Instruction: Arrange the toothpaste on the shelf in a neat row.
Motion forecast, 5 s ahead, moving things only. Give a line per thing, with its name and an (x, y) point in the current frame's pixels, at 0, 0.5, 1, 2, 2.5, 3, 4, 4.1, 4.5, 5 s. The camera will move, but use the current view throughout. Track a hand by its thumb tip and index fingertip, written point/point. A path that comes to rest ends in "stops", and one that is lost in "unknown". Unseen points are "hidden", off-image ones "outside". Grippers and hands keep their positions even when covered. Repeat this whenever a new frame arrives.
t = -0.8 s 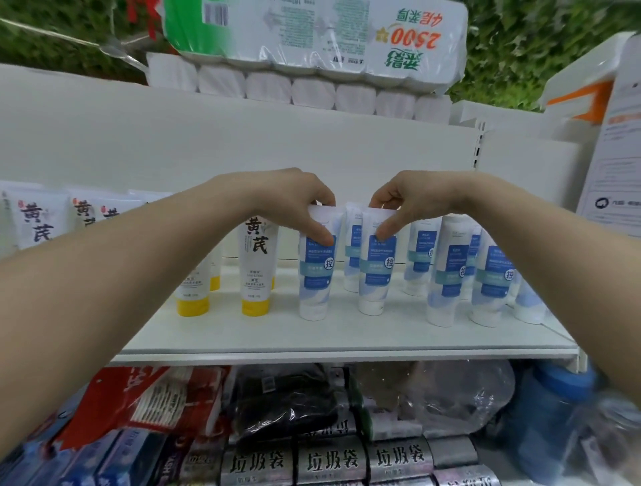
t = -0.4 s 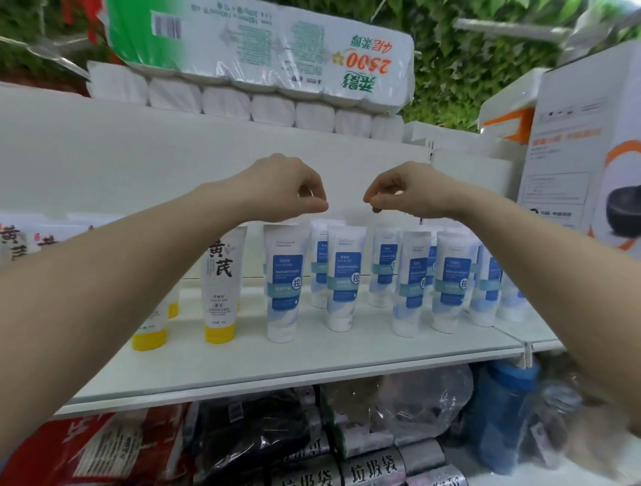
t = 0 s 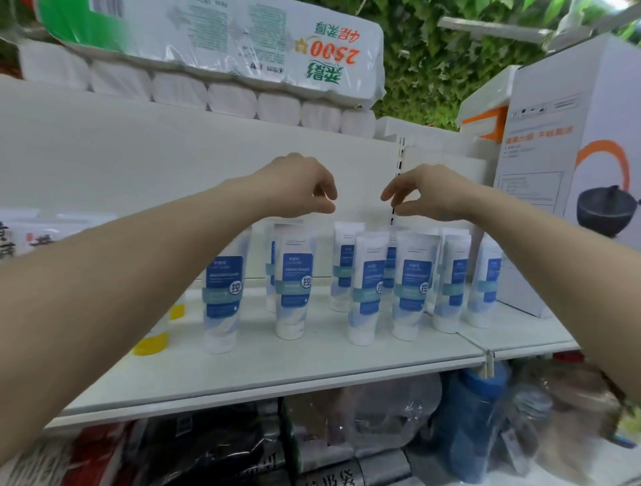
white and blue tube: (345, 266) (361, 230) (334, 265) (362, 284) (362, 284) hidden hidden hidden hidden hidden
white and blue tube: (389, 268) (389, 256) (386, 260) (412, 279) (412, 279) hidden hidden hidden hidden hidden
white and blue tube: (368, 288) (368, 288) (368, 288) (366, 287) (350, 285) (340, 284) (337, 308) stops
white and blue tube: (413, 285) (413, 285) (413, 285) (408, 282) (392, 279) (384, 278) (377, 283) stops
white and blue tube: hidden (429, 269) (429, 269) (429, 269) (429, 269) (429, 269) (418, 267) (415, 267) (412, 267) (441, 275)
white and blue tube: hidden hidden hidden (481, 270) (481, 270) (481, 270) (453, 266) (452, 265) (453, 266) (476, 270)
left hand: (334, 205)/(334, 197) (363, 237)/(354, 226) (336, 238)/(336, 225) (402, 227)/(377, 229) (370, 275)/(366, 246) (376, 255)/(364, 235) (419, 247)/(411, 236) (416, 246)/(408, 235) (418, 244)/(409, 231) (481, 246)/(458, 235)
right hand: (397, 209)/(384, 201) (395, 240)/(388, 238) (373, 238)/(372, 234) (407, 220)/(403, 227) (396, 267)/(402, 252) (394, 247)/(388, 239) (448, 243)/(439, 234) (446, 243)/(437, 236) (445, 243)/(434, 236) (491, 234)/(481, 232)

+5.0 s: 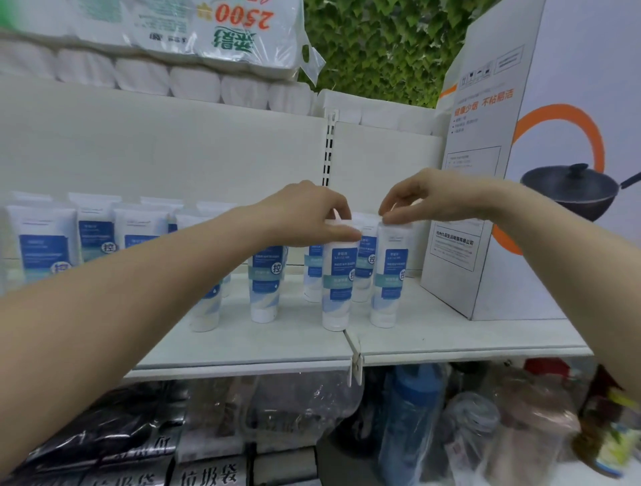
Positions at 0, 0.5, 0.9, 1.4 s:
white and blue tube: (340, 276) (329, 275) (318, 273) (322, 270)
white and blue tube: (391, 273) (386, 272) (378, 271) (374, 268)
left hand: (361, 233)/(350, 220) (340, 250)/(339, 223) (328, 250)/(329, 226) (333, 243)/(334, 219)
right hand: (382, 219)/(379, 217) (384, 251)/(380, 238) (378, 250)/(377, 237) (371, 248)/(366, 231)

